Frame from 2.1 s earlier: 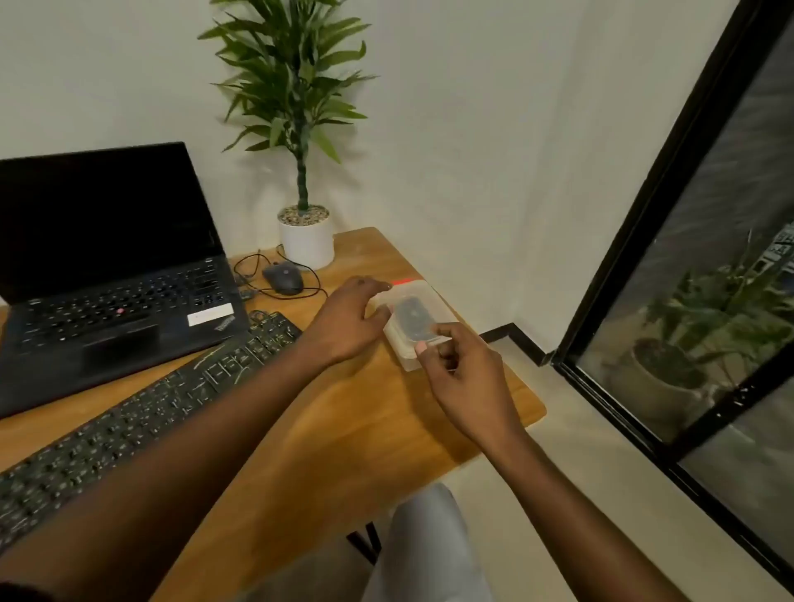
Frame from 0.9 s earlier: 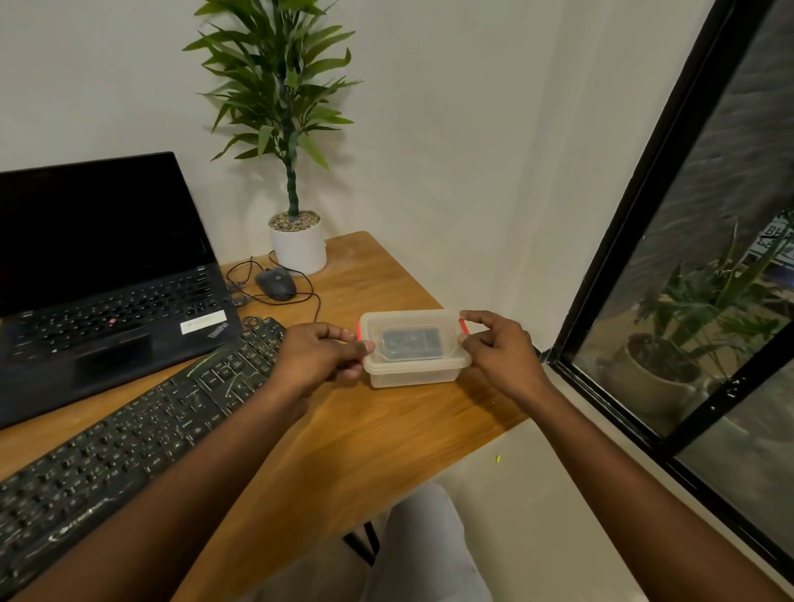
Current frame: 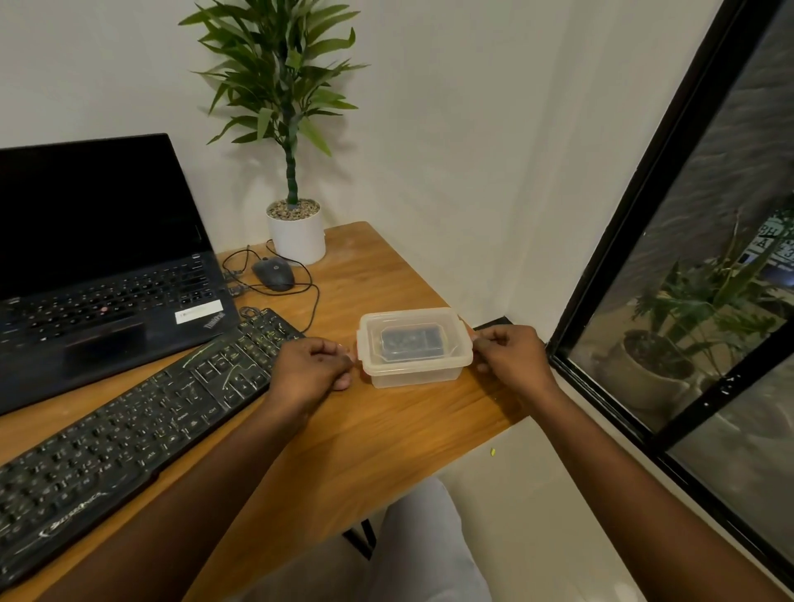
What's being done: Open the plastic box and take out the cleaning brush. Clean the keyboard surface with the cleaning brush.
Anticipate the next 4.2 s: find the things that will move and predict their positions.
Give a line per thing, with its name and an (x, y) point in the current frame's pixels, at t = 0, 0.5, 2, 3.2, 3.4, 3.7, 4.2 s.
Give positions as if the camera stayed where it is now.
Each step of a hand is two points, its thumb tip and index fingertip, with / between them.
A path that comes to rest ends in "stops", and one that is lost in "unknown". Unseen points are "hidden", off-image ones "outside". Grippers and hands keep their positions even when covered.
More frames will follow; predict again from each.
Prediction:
clear plastic lid: (413, 339) (414, 337) (390, 300) (374, 298) stops
black cleaning brush: (411, 343) (411, 343) (411, 343) (376, 327) (340, 333) (265, 368) (158, 439)
left hand: (348, 360)/(345, 358) (359, 342)/(353, 347) (354, 304)/(347, 306) (372, 360)/(349, 298) (334, 365)/(316, 316) (266, 402)/(244, 357) (161, 475)/(127, 436)
right hand: (474, 335)/(470, 342) (462, 320)/(463, 326) (428, 288)/(433, 291) (393, 338)/(376, 301) (362, 346)/(343, 302) (273, 365)/(285, 307) (141, 453)/(185, 390)

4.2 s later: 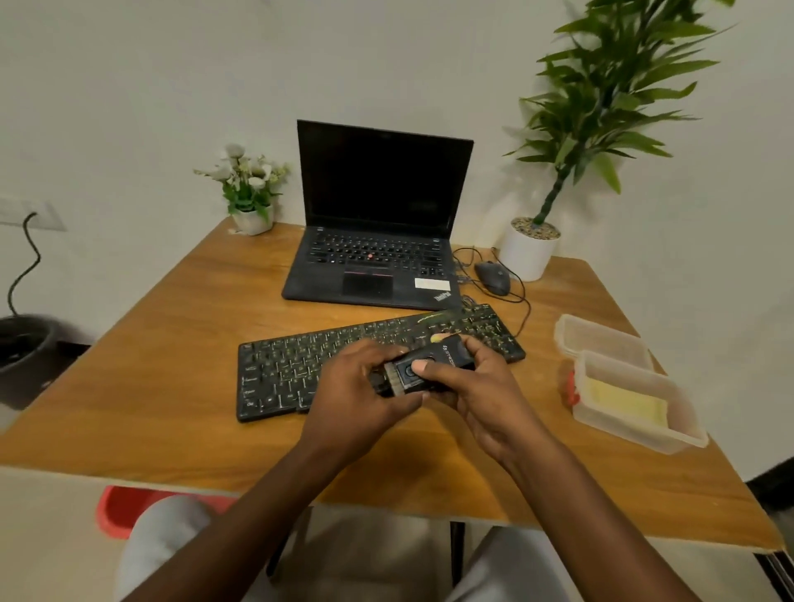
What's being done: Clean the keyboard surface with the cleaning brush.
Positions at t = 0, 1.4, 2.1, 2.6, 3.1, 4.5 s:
black cleaning brush: (426, 366) (250, 322) (253, 311) (247, 311) (259, 307) (294, 316)
left hand: (425, 393)/(412, 353) (274, 408)/(246, 368) (274, 410)/(242, 375) stops
right hand: (416, 370)/(438, 340) (237, 343)/(249, 302) (242, 334)/(252, 295) (235, 334)/(243, 292) (249, 331)/(255, 290) (285, 339)/(290, 301)

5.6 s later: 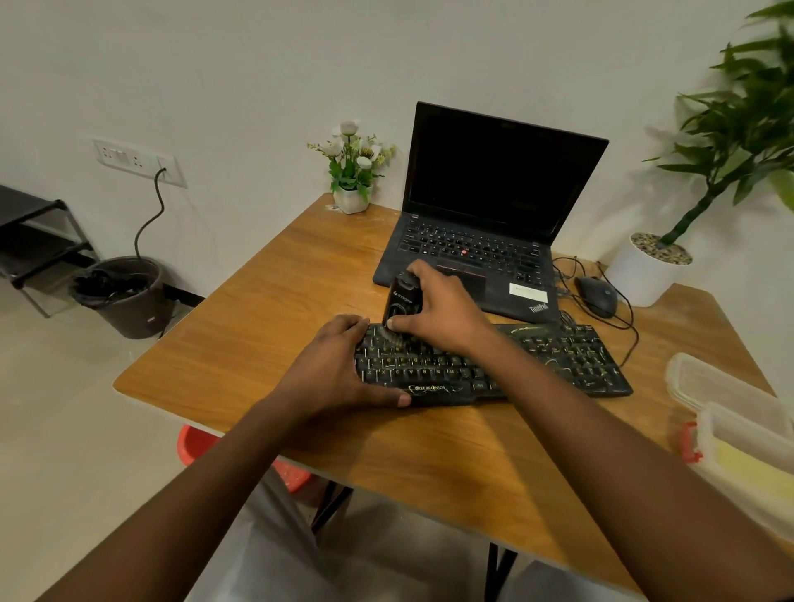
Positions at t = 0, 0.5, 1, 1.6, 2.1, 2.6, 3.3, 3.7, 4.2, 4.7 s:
black cleaning brush: (403, 303) (443, 296) (452, 306) (447, 313) (445, 306) (472, 300) (481, 300) (489, 312) (476, 304) (519, 303)
left hand: (413, 400)/(367, 312) (413, 402)/(367, 312) (413, 400)/(368, 312) (414, 399)/(370, 313) (454, 401)/(417, 315) stops
right hand: (389, 323)/(404, 281) (432, 316)/(447, 278) (439, 326)/(452, 283) (435, 331)/(447, 289) (431, 324)/(448, 284) (460, 318)/(476, 278) (469, 316)/(485, 279) (477, 331)/(492, 286) (463, 323)/(480, 282) (505, 321)/(525, 283)

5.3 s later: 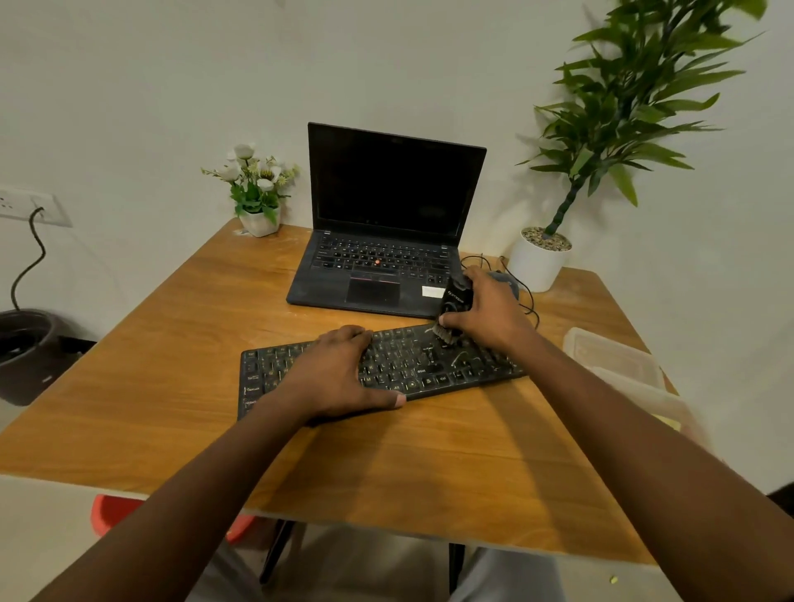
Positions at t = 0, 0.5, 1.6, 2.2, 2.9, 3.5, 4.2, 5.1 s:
black cleaning brush: (455, 304) (420, 306) (438, 299) (462, 297) (490, 296) (486, 296) (482, 298) (520, 314)
left hand: (410, 398)/(373, 326) (413, 396)/(376, 325) (416, 396)/(376, 325) (416, 397)/(377, 326) (414, 397)/(376, 326) (442, 396)/(407, 325) stops
right hand: (440, 321)/(457, 285) (408, 325)/(420, 287) (427, 319)/(439, 283) (452, 316)/(465, 283) (479, 313)/(496, 281) (471, 312)/(491, 282) (468, 315)/(486, 284) (506, 333)/(524, 300)

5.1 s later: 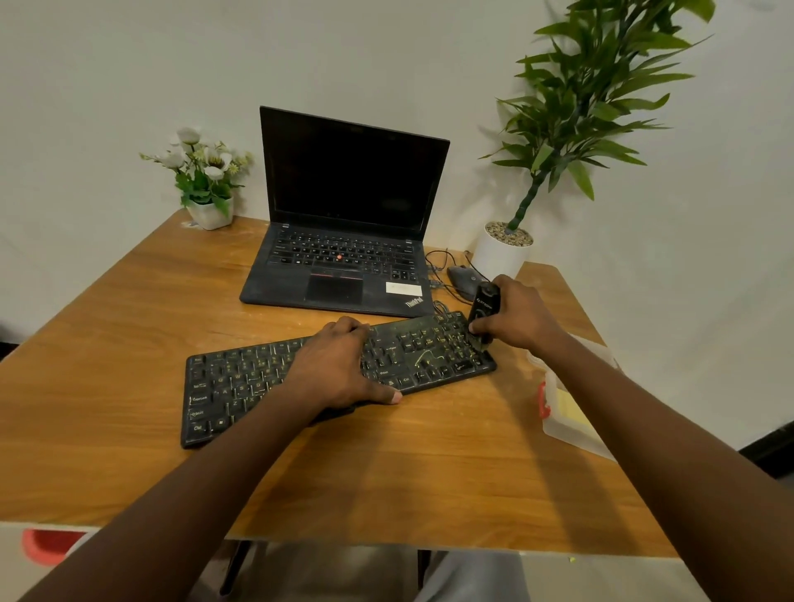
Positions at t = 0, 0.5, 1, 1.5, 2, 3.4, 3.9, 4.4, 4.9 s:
black cleaning brush: (484, 310) (489, 316) (488, 310) (503, 326) (469, 301) (474, 324) (454, 297) (465, 321) (444, 298)
right hand: (470, 330)/(488, 296) (476, 336)/(494, 300) (473, 327)/(496, 297) (487, 346)/(506, 308) (455, 317)/(479, 284) (459, 344)/(476, 306) (437, 315)/(462, 280) (451, 342)/(467, 304) (429, 317)/(450, 281)

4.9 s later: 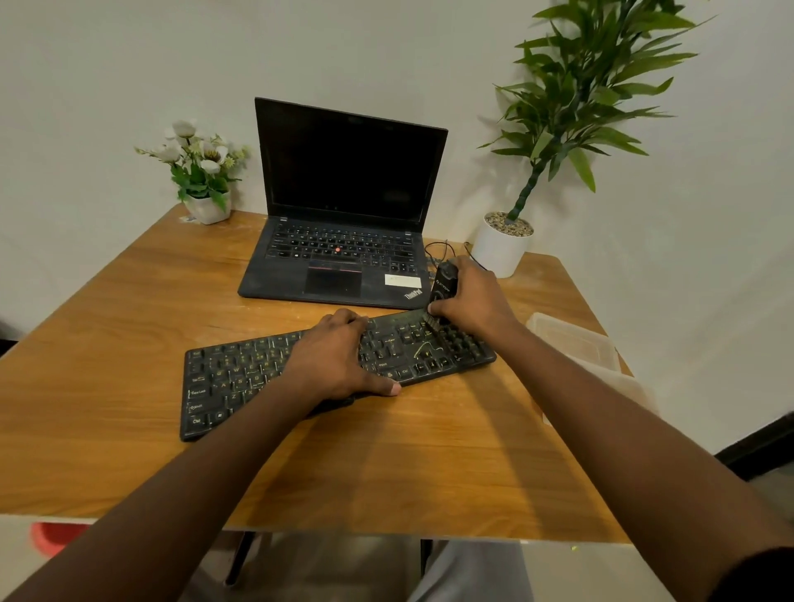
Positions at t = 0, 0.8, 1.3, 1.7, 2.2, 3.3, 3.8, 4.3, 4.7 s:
black cleaning brush: (443, 289) (427, 316) (441, 312) (439, 315) (443, 316) (417, 317) (444, 320) (456, 332) (494, 314)
right hand: (428, 309)/(448, 273) (412, 335)/(427, 295) (429, 332)/(441, 289) (427, 336)/(435, 291) (429, 336)/(443, 295) (406, 338)/(417, 292) (430, 339)/(441, 290) (441, 353)/(455, 315) (480, 334)/(500, 296)

